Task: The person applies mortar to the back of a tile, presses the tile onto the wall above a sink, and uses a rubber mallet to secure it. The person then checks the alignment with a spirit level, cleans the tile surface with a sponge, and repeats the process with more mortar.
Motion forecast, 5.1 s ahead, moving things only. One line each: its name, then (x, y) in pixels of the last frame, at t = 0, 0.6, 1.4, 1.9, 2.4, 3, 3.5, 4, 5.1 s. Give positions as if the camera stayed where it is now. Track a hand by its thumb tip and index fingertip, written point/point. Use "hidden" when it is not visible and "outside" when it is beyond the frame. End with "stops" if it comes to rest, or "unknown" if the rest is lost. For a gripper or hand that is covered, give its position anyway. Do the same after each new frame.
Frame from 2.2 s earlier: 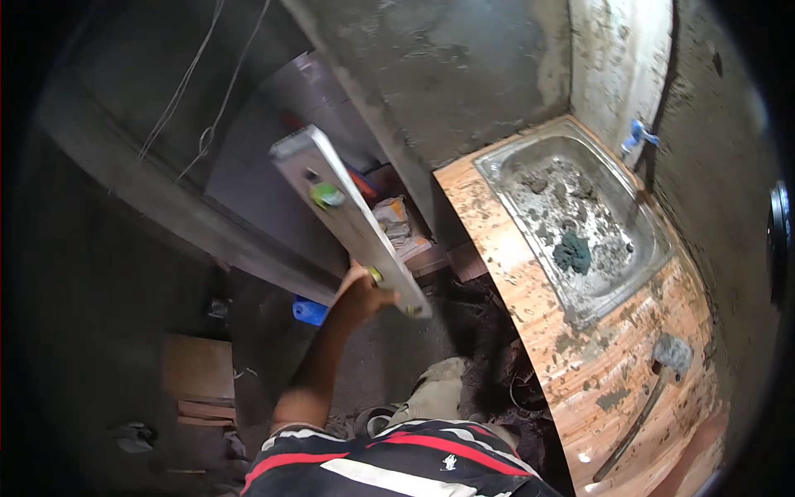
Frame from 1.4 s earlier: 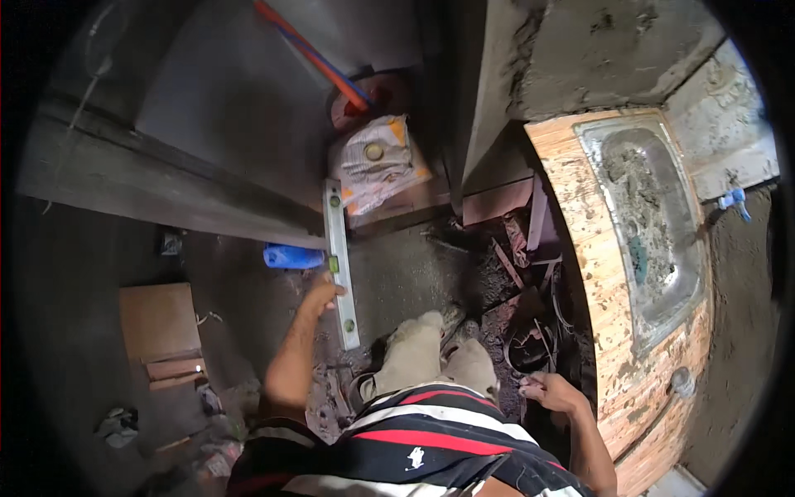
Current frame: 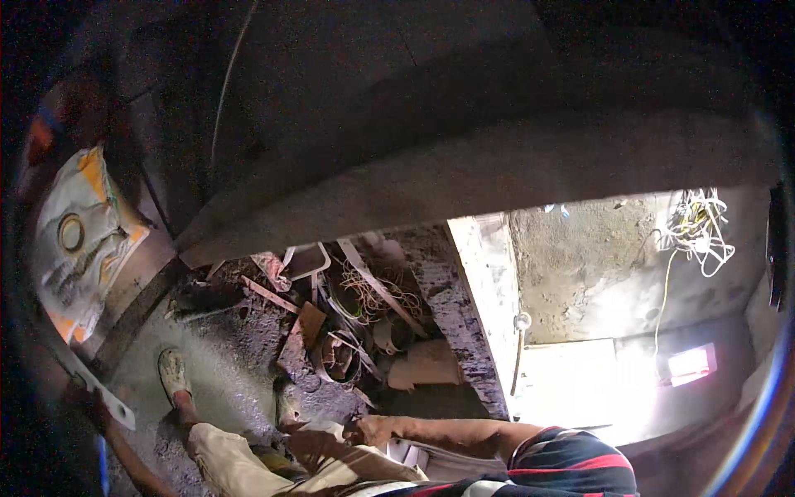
silver spirit level: (68, 367) (513, 468) (625, 339) outside (69, 349) (54, 247) (60, 242) (81, 279) (81, 279)
left hand: (101, 375)/(90, 373) (324, 480)/(299, 476) (520, 382)/(516, 363) outside (91, 350)/(78, 339) (62, 269)/(60, 270) (75, 271)/(53, 259) (202, 431)/(182, 422) (310, 477)/(284, 473)
right hand: (349, 439)/(350, 438) (395, 446)/(391, 440) (394, 440)/(393, 440) (388, 426)/(386, 423) (387, 466)/(390, 461) (382, 474)/(373, 471) (385, 461)/(380, 461) (386, 457)/(386, 448) (394, 439)/(384, 435)

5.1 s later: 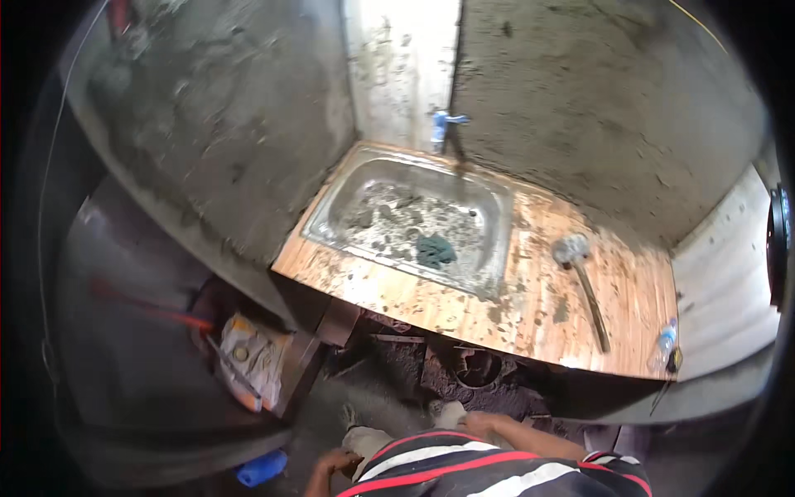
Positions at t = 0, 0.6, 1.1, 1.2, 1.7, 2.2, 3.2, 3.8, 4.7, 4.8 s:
rubber mallet with wooden handle: (584, 283) (581, 277) (584, 280) (574, 276) (418, 200) (390, 164) (430, 229) (596, 317) (614, 310) (616, 312)
left hand: (361, 456)/(355, 456) (409, 374)/(401, 351) (369, 195)/(366, 184) (364, 138)/(357, 122) (388, 72)/(395, 30) (383, 67)/(391, 33) (385, 81)/(390, 41) (374, 161)/(364, 116) (349, 443)/(345, 438) (354, 438)/(351, 432)
right hand: (457, 429)/(457, 427) (584, 306)/(589, 296) (589, 300)/(597, 301) (581, 294)/(590, 295) (428, 204)/(440, 206) (404, 169)/(416, 170) (442, 236)/(455, 229) (597, 331)/(605, 333) (616, 329)/(624, 327) (616, 331)/(625, 328)

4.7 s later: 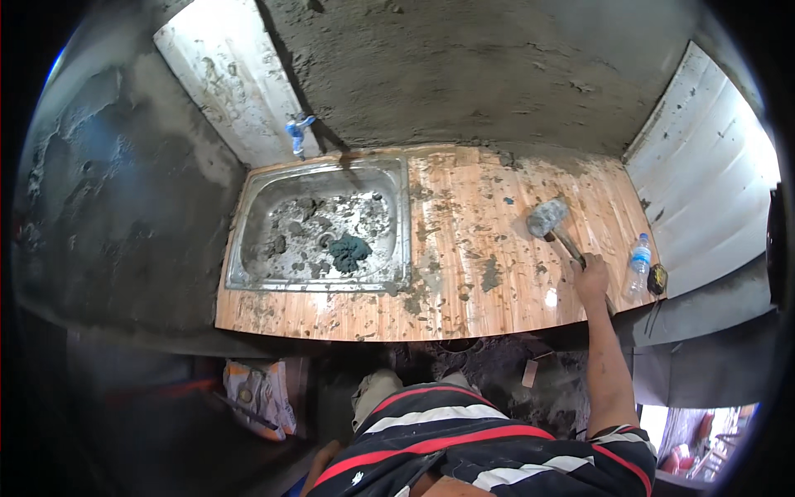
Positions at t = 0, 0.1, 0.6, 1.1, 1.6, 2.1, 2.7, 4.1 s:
lump of wet mortar: hidden hidden hidden hidden (293, 209) (293, 221) (288, 235) outside
left hand: (352, 445)/(349, 440) (354, 438)/(352, 433) (351, 438)/(350, 435) (358, 439)/(353, 437) (333, 446)/(333, 440) (302, 461)/(304, 458) (286, 425)/(290, 423) (339, 394)/(345, 390)
right hand: (576, 264)/(585, 258) (575, 267)/(586, 260) (585, 253)/(597, 238) (468, 255)/(467, 247) (329, 250)/(331, 232) (288, 226)/(305, 208) (293, 244)/(291, 235) outside

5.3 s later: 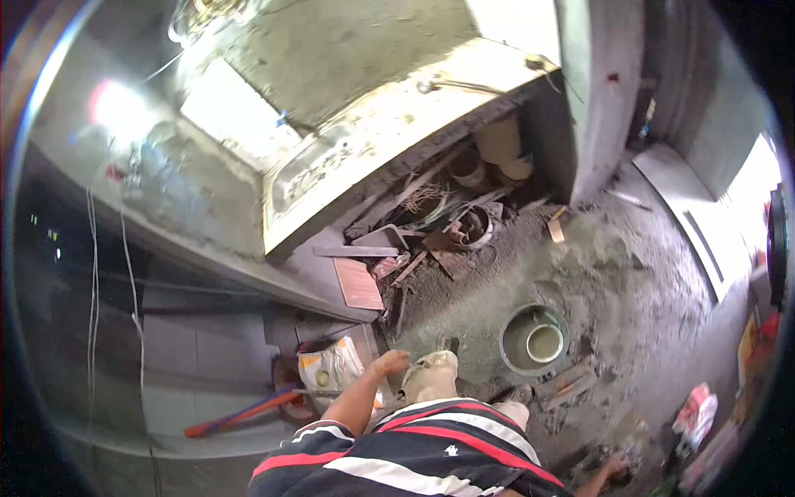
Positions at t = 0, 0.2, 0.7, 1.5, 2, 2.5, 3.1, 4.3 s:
left hand: (408, 367)/(407, 363) (402, 383)/(402, 380) (380, 369)/(382, 368) (378, 380)/(380, 383) (391, 359)/(394, 364) (376, 361)/(378, 365) (392, 368)/(394, 371) (391, 375)/(392, 380)
right hand: (626, 450)/(624, 453) (610, 402)/(616, 397) (523, 243)/(527, 244) (356, 145)/(363, 141) (320, 191)/(322, 193) (326, 180)/(329, 182) (312, 209)/(314, 210) (354, 168)/(352, 159)

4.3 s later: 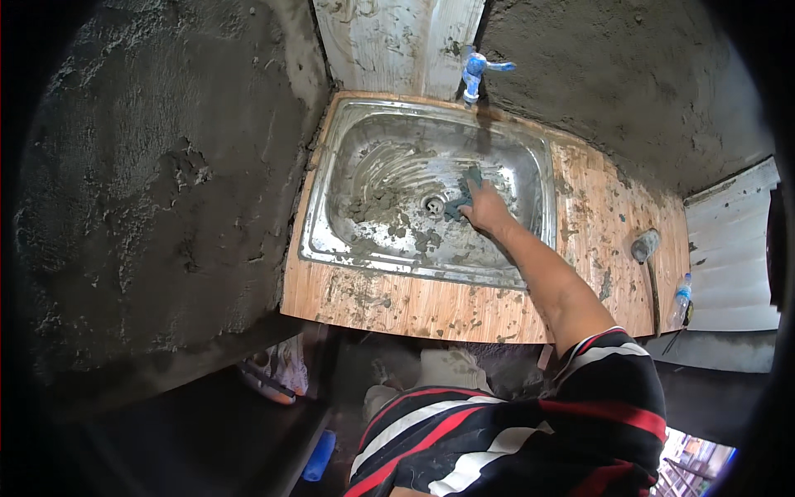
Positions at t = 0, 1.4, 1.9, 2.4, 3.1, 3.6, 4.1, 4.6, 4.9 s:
dark green cleaning rag: (463, 196) (366, 237) (374, 184) (394, 240) (442, 240) (510, 466) outside outside outside
lump of wet mortar: (376, 209) (392, 245) (400, 238) (405, 252) (421, 213) (517, 442) outside hidden hidden
left hand: (354, 455)/(348, 450) (355, 460)/(351, 455) (355, 459)/(353, 454) (363, 451)/(360, 449) (331, 419)/(328, 413) (319, 367)/(322, 358) (358, 383)/(360, 373) (376, 455)/(375, 445) (402, 464)/(402, 452)
right hand: (466, 205)/(471, 183) (378, 236)/(360, 237) (384, 198)/(376, 190) (384, 245)/(386, 246) (434, 188)/(411, 194) (534, 454)/(530, 442) outside outside outside

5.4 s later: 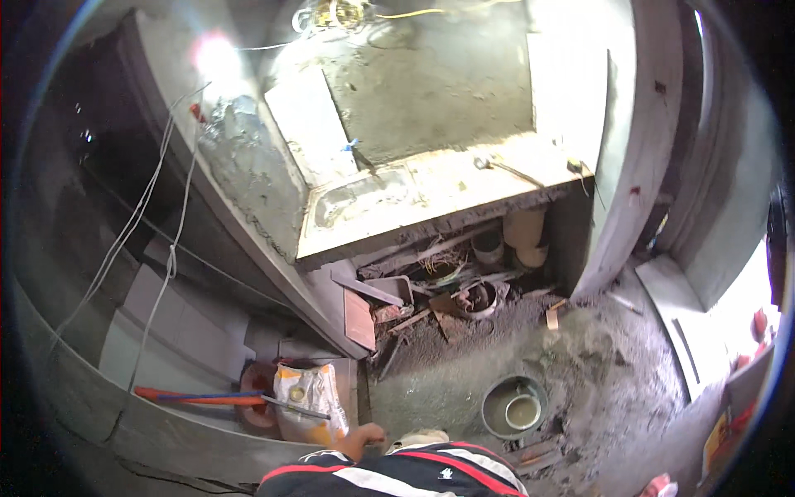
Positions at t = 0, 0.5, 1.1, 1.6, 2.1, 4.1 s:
dark green cleaning rag: (579, 484) (551, 421) (480, 413) (496, 403) (484, 416) (541, 384)
left hand: (384, 442)/(380, 440) (383, 414)/(382, 411) (484, 402)/(487, 403) (481, 413)/(482, 417) (484, 415)/(481, 417) (507, 374)/(509, 378)
right hand: (567, 433)/(567, 427) (560, 404)/(556, 397) (482, 406)/(484, 406) (493, 399)/(497, 402) (485, 413)/(485, 412) (541, 378)/(539, 381)

